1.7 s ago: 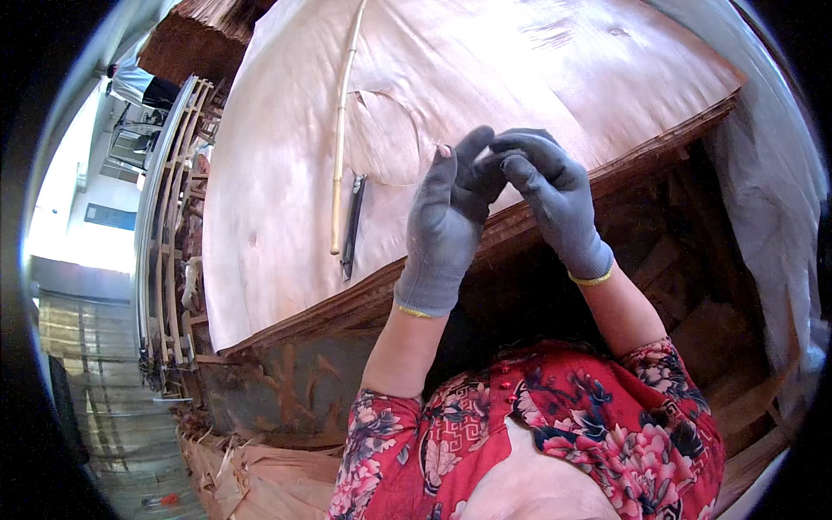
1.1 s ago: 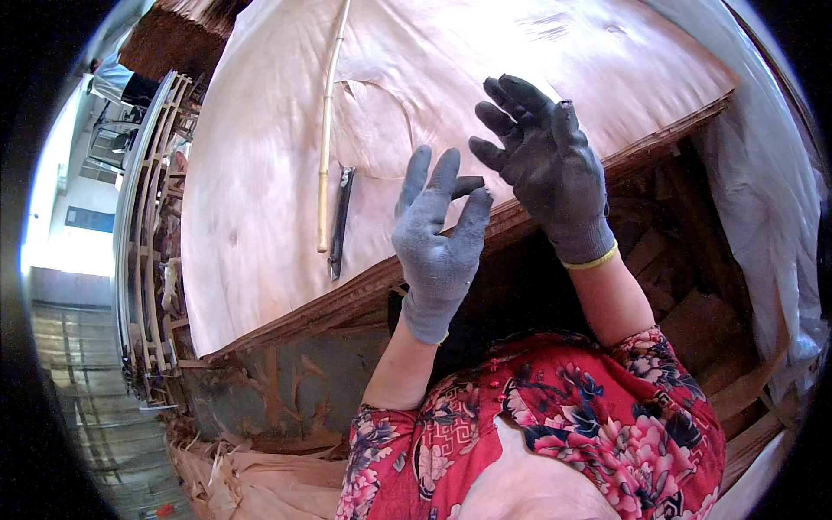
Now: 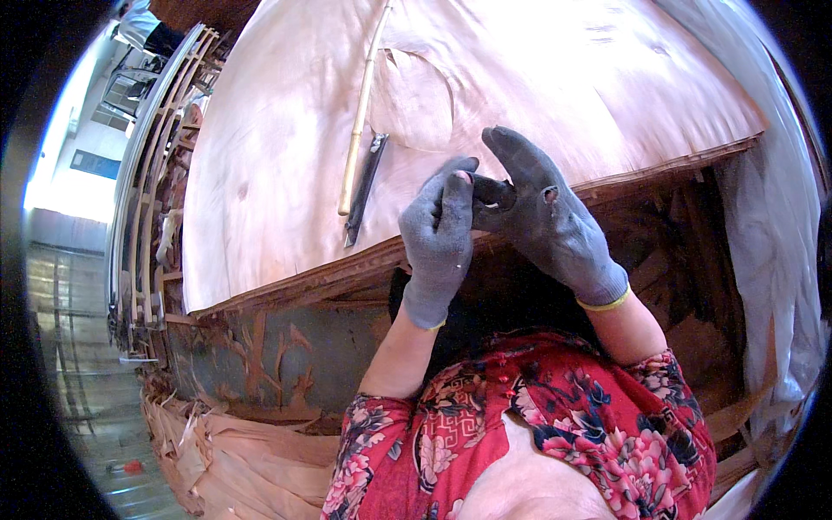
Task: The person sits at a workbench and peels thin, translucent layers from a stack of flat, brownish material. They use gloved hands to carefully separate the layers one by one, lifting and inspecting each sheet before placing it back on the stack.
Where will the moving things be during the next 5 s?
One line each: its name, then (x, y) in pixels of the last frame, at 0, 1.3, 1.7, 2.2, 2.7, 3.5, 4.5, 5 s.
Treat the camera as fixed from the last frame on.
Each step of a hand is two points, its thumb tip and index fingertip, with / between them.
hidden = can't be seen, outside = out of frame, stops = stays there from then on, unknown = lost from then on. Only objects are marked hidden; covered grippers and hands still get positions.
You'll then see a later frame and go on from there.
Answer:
grey work glove with yellow cuff: (553, 224) (512, 243) (542, 255) (531, 246) (514, 239) (546, 258) (515, 219) (434, 138)
left hand: (458, 173)/(471, 162) (408, 165)/(393, 148) (464, 185)/(473, 168) (435, 162)/(452, 154) (408, 154)/(433, 146) (500, 219)/(516, 184) (403, 149)/(440, 137) (346, 79)/(358, 93)
right hand: (552, 189)/(504, 135) (476, 226)/(450, 170) (507, 218)/(474, 181) (494, 200)/(471, 173) (456, 213)/(437, 176) (502, 202)/(475, 200) (484, 146)/(434, 148) (389, 77)/(352, 101)

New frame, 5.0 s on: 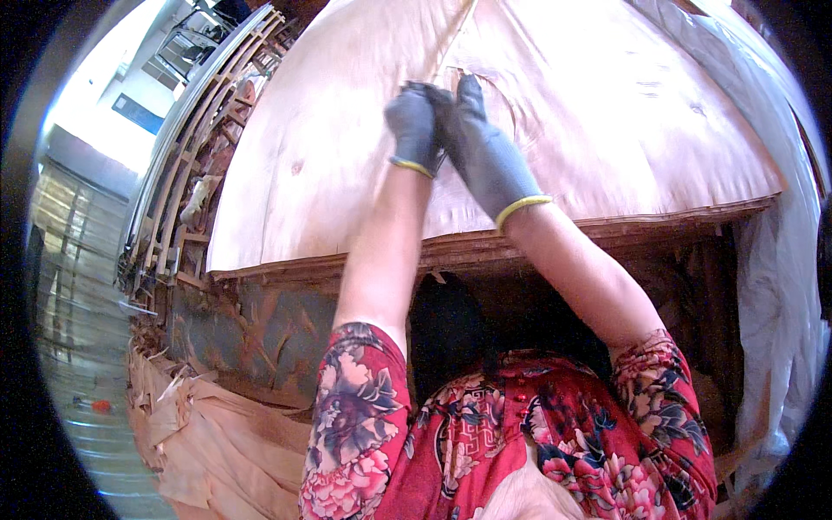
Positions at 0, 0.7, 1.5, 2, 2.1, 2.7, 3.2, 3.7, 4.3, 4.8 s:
grey work glove with yellow cuff: (487, 156) (343, 113) (390, 112) stops
bundle of thin wood veneer sheets: (559, 117) (559, 117) (608, 102) (585, 34) (548, 32) (573, 39) (558, 77) (583, 75) (597, 68) (628, 68)
left hand: (418, 86)/(425, 101) (355, 112)/(324, 93) (584, 143)/(564, 71) (630, 49)/(641, 64) (604, 51)/(615, 62) (668, 115)/(660, 96) (617, 96)/(612, 89) (642, 109)/(635, 95) (647, 110)/(645, 101) (650, 112)/(651, 111)
right hand: (467, 91)/(428, 105) (597, 259)/(616, 231) (727, 175)/(734, 188) (641, 127)/(674, 96) (622, 127)/(637, 87) (660, 139)/(677, 101) (643, 124)/(655, 79) (653, 121)/(675, 112) (672, 121)/(673, 113) (705, 134)/(700, 123)

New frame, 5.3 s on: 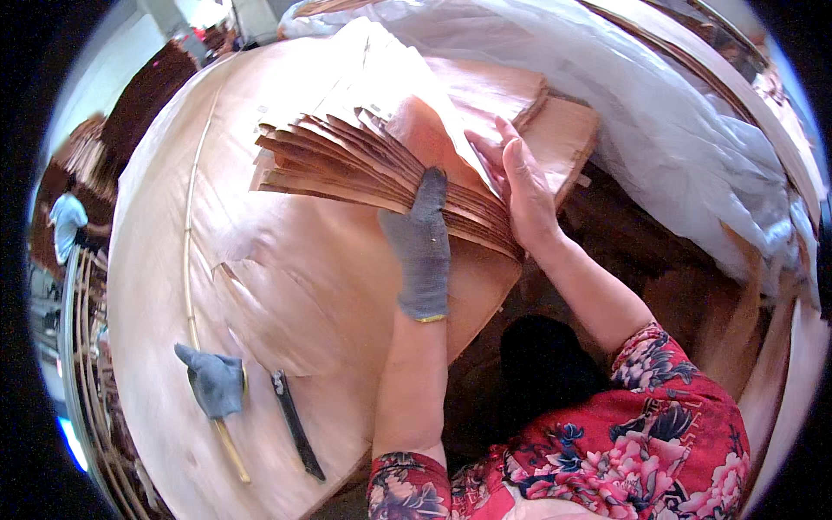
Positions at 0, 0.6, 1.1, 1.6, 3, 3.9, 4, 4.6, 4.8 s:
bundle of thin wood veneer sheets: (358, 136) (381, 142) (370, 149) (365, 148) (361, 148) (367, 147) stops
left hand: (441, 172)/(423, 158) (441, 170)/(418, 155) (444, 166)/(432, 152) stops
right hand: (518, 140)/(495, 122) (482, 170)/(479, 133) (475, 154)/(473, 129) (472, 147)/(473, 129) (488, 146)/(476, 139) (489, 163)/(488, 120) (484, 164)/(489, 121) (506, 150)/(516, 107) (503, 153)/(526, 95)

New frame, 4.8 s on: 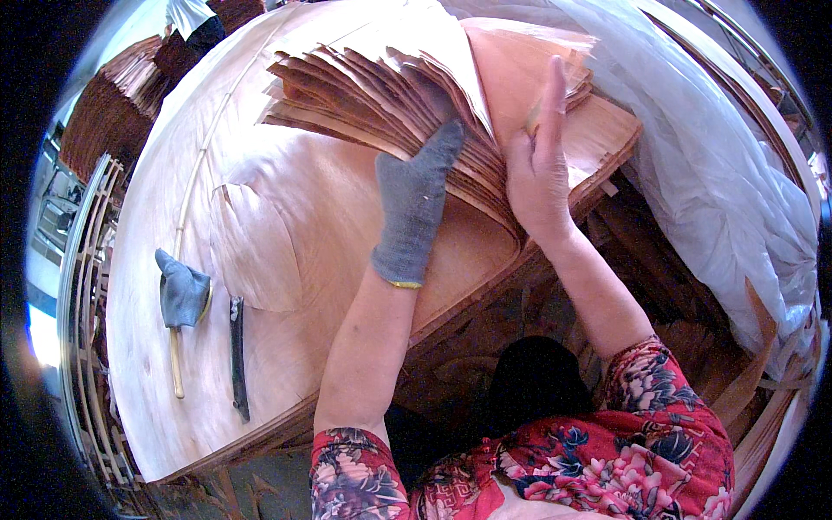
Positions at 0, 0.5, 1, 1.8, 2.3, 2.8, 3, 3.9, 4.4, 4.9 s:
right hand: (518, 125)/(552, 66) (482, 131)/(514, 71) (467, 134)/(521, 84) (510, 117)/(517, 69) (482, 128)/(491, 110) (501, 119)/(502, 87) (482, 128)/(491, 105) (474, 135)/(490, 108) (495, 123)/(495, 101) (479, 120)/(491, 95)

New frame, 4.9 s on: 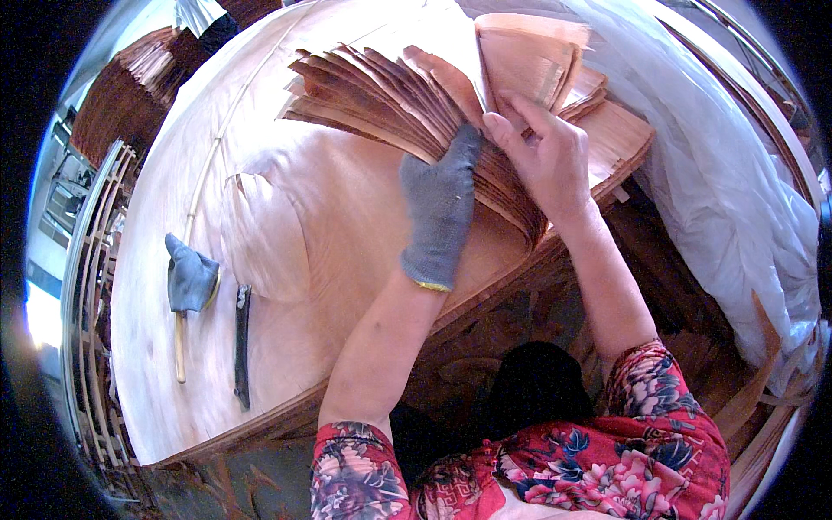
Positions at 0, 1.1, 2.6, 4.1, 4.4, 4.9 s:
right hand: (498, 119)/(510, 95) (485, 129)/(512, 106) (525, 125)/(514, 76) (488, 130)/(506, 107) (516, 120)/(520, 96) (501, 125)/(509, 103)

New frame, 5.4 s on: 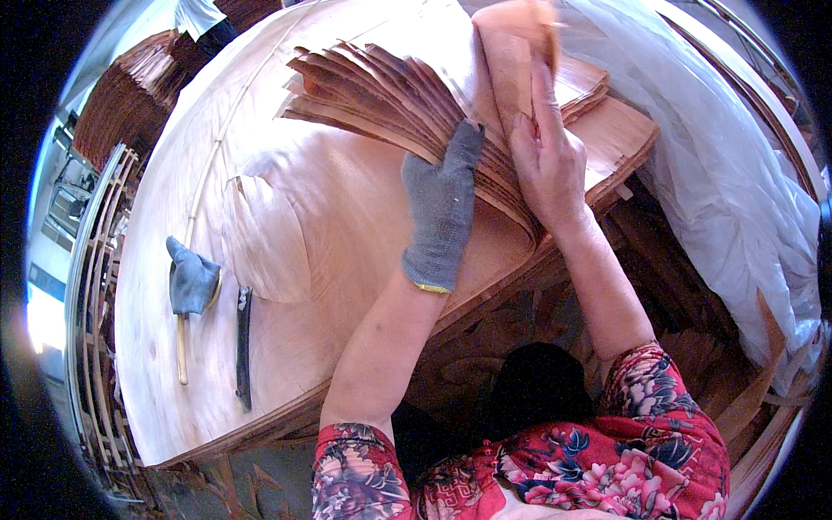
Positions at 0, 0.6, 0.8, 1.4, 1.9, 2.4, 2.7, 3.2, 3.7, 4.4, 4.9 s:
bundle of thin wood veneer sheets: (390, 94) (392, 92) (394, 92) (391, 92) (386, 99) (389, 92) (395, 87) (396, 84) (390, 92) (422, 112) (442, 118)
left hand: (471, 127)/(464, 116) (468, 128)/(465, 118) (473, 125)/(468, 115) (479, 130)/(467, 112) (462, 127)/(461, 113) (479, 127)/(476, 118) (488, 131)/(482, 119) (486, 129)/(479, 120) (478, 131)/(477, 122) (463, 132)/(456, 117) (458, 134)/(440, 113)
right hand: (518, 119)/(517, 82) (489, 127)/(503, 104) (500, 122)/(506, 97) (508, 123)/(506, 79) (483, 121)/(516, 90) (482, 113)/(521, 82) (489, 114)/(524, 81) (497, 119)/(506, 104) (512, 111)/(516, 109) (604, 119)/(597, 116) (607, 140)/(605, 156)

